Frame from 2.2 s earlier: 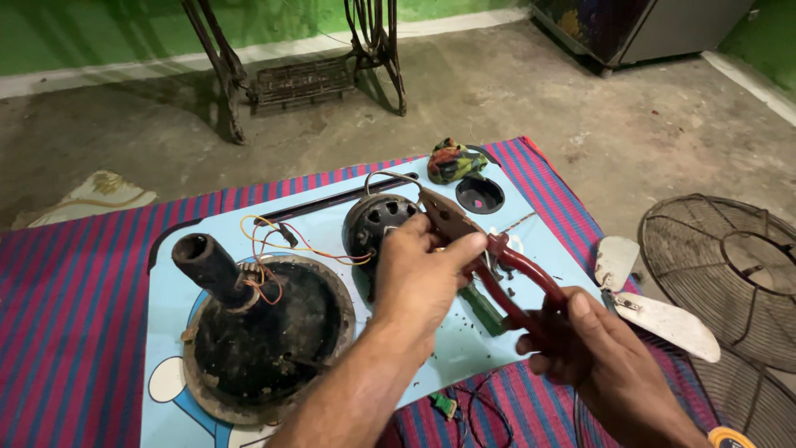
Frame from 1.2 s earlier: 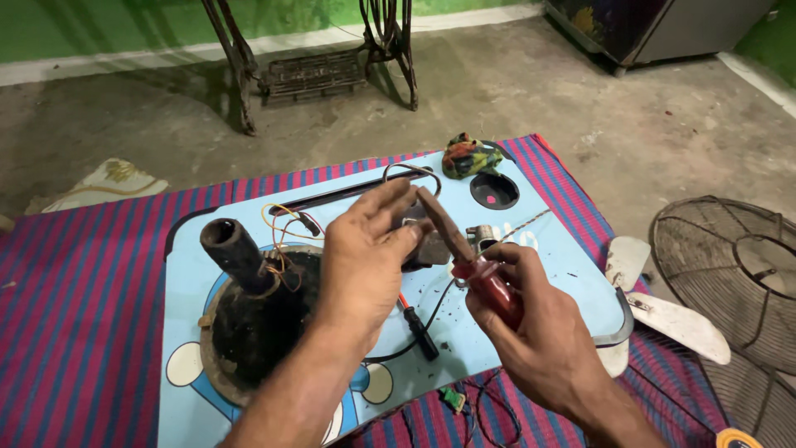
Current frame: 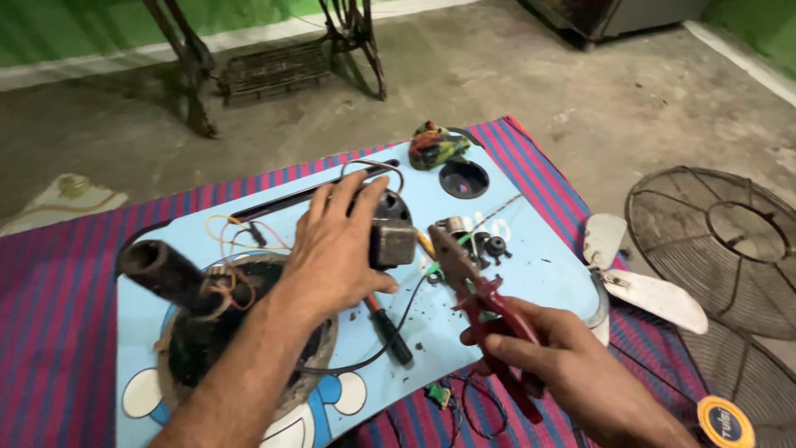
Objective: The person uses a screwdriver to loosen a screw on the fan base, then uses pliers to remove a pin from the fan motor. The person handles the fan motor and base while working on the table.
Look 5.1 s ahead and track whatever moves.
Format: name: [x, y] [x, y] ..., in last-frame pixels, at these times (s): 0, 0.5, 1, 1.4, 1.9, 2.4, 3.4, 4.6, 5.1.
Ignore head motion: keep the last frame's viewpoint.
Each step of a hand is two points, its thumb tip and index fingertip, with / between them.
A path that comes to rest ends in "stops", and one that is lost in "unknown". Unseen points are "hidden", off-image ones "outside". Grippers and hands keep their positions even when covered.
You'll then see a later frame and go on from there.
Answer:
red-handled pliers: [483, 305] [478, 310] [473, 303] [483, 304] [491, 301] [485, 283] [479, 264] [500, 290] [500, 283]
black fan motor: [383, 227] [395, 225] [394, 228] [397, 229] [401, 228] [404, 227] [409, 227] [407, 226] [385, 226]
left hand: [391, 295]/[384, 173] [386, 278]/[394, 179] [380, 285]/[393, 183] [383, 286]/[396, 179] [387, 279]/[394, 182] [389, 283]/[399, 181] [393, 282]/[403, 182] [392, 280]/[399, 182] [382, 277]/[365, 180]
right hand: [490, 345]/[475, 326] [494, 351]/[486, 335] [482, 360]/[483, 322] [501, 361]/[488, 328] [516, 355]/[497, 334] [536, 315]/[499, 309] [511, 329]/[504, 288] [521, 336]/[494, 326] [529, 337]/[493, 304]

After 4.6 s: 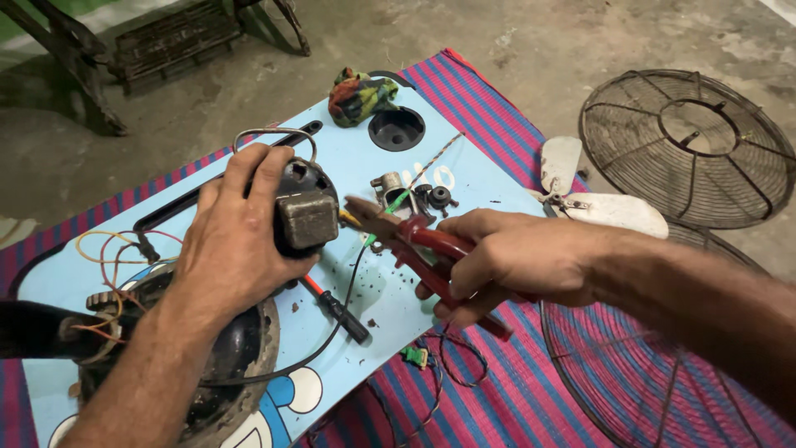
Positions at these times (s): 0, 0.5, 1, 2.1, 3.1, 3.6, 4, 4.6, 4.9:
red-handled pliers: [420, 249] [418, 241] [397, 264] [380, 281] [391, 261] [389, 280] [388, 288] [392, 288] [387, 294]
black fan motor: [298, 202] [270, 207] [267, 217] stops
left hand: [312, 263]/[288, 150] [298, 263]/[242, 157] [295, 264]/[232, 170] [305, 252]/[233, 182] [311, 251]/[234, 186] [308, 258]/[237, 189] stops
right hand: [447, 295]/[424, 288] [451, 296]/[420, 265] [451, 334]/[410, 297] [405, 345]/[371, 291] [440, 334]/[429, 286] [419, 354]/[423, 311] [422, 366]/[410, 321] [424, 361]/[417, 315] [426, 373]/[387, 316]

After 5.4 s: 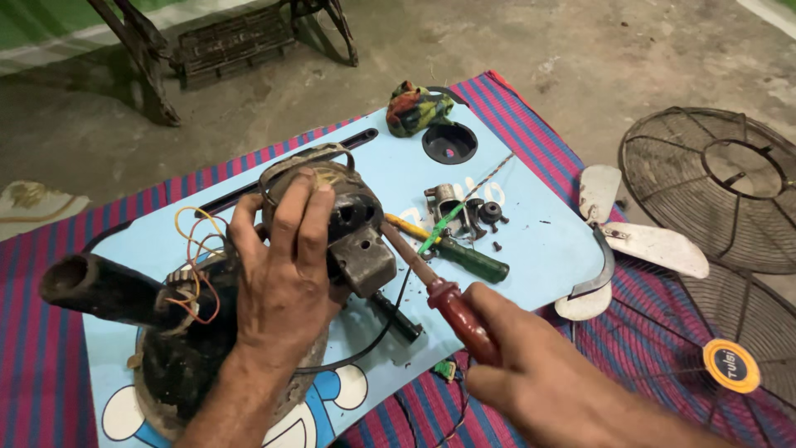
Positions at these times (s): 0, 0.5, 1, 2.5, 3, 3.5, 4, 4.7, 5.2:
right hand: [469, 376]/[448, 323] [476, 368]/[468, 329] [493, 373]/[441, 308] [471, 378]/[448, 308] [482, 369]/[450, 330] [493, 355]/[448, 312] [472, 355]/[460, 323] [496, 367]/[471, 333] [486, 353]/[445, 303]

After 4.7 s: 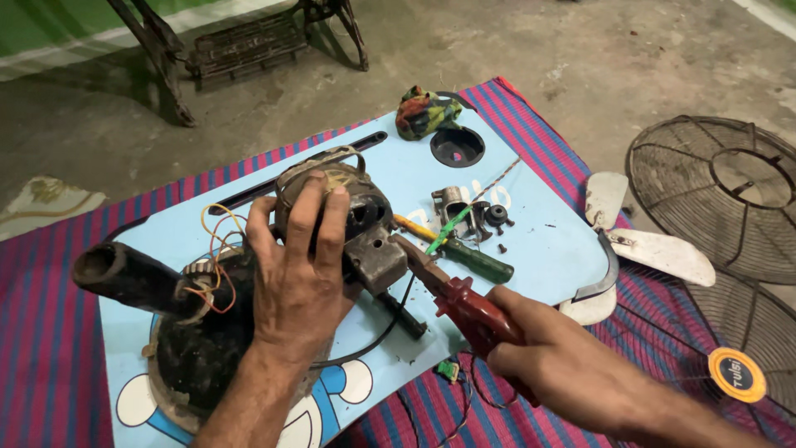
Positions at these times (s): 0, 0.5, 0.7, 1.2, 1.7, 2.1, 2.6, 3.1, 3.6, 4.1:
red-handled pliers: [459, 301] [457, 298] [460, 295] [469, 284] [492, 302] [519, 219] [496, 205] [491, 200] [510, 203] [510, 203]
left hand: [366, 252]/[345, 191] [375, 254]/[348, 195] [374, 258]/[348, 195] [345, 250]/[363, 201] [349, 253]/[362, 199] [362, 257]/[346, 183] [356, 251]/[338, 185] [367, 253]/[336, 185] [365, 257]/[344, 181] [387, 267]/[319, 174]
right hand: [503, 364]/[479, 332] [494, 349]/[454, 301] [502, 347]/[455, 304] [496, 339]/[497, 303] [514, 362]/[505, 310] [519, 262]/[541, 231] [504, 245]/[498, 185] [495, 232]/[499, 180] [389, 252]/[370, 176] [379, 264]/[379, 180]

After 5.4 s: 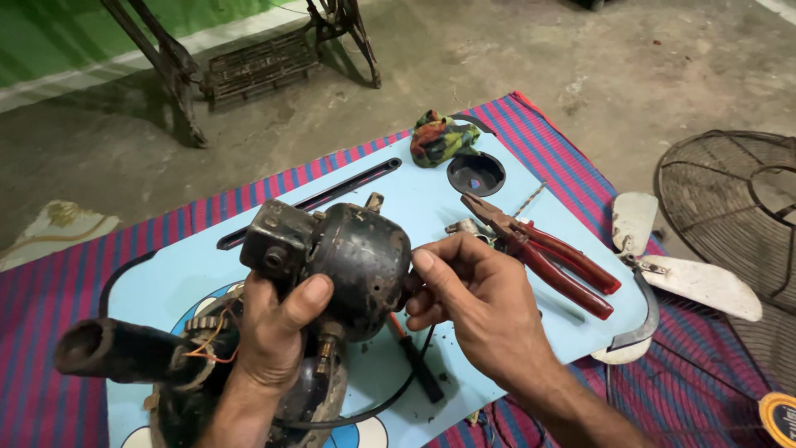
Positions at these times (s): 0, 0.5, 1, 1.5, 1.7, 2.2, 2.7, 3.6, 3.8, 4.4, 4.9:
red-handled pliers: [537, 249] [537, 249] [537, 249] [537, 249] [521, 254] [546, 217] [492, 323] [500, 290] [497, 308] [481, 291] [472, 322]
black fan motor: [345, 261] [333, 266] [323, 266] [323, 266] [317, 265] [320, 267] [322, 268] stops
left hand: [319, 285]/[328, 237] [300, 279]/[325, 237] [283, 282]/[321, 242] [283, 277]/[320, 243] [272, 277]/[315, 241] [276, 278]/[319, 244] [276, 278]/[316, 239] [288, 276]/[319, 242] [293, 275]/[319, 240] [296, 276]/[323, 236] [286, 272]/[320, 239]
right hand: [423, 255]/[412, 268] [406, 253]/[412, 266] [398, 257]/[406, 256] [534, 277]/[554, 233] [532, 292]/[543, 240] [568, 253]/[568, 253] [517, 358]/[500, 331] [529, 313]/[543, 309] [512, 348]/[511, 307] [516, 306]/[513, 250] [512, 340]/[484, 309]

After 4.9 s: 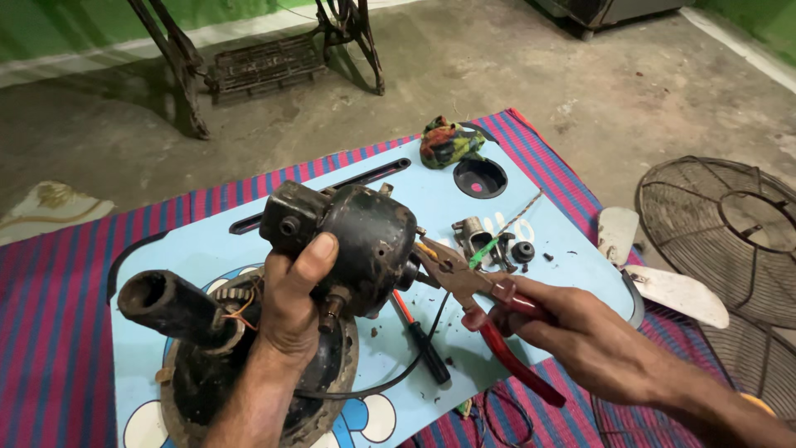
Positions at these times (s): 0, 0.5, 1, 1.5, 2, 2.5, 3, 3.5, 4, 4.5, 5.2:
red-handled pliers: [488, 305] [495, 296] [507, 309] [508, 288] [498, 278] [509, 282] [537, 240] [558, 232] [538, 241] [515, 225] [515, 225]
left hand: [326, 241]/[351, 217] [330, 249]/[353, 219] [334, 260]/[354, 226] [332, 253]/[353, 222] [335, 253]/[353, 222] [333, 254]/[351, 223] [334, 252]/[354, 223] [333, 253]/[351, 221] [335, 254]/[351, 227] stops
right hand: [521, 328]/[493, 299] [525, 323]/[489, 289] [551, 333]/[501, 312] [531, 318]/[510, 261] [548, 307]/[512, 245] [541, 307]/[508, 273] [556, 251]/[562, 225] [575, 234]/[566, 240] [554, 250]/[570, 232] [483, 260]/[480, 245] [431, 249]/[428, 252]

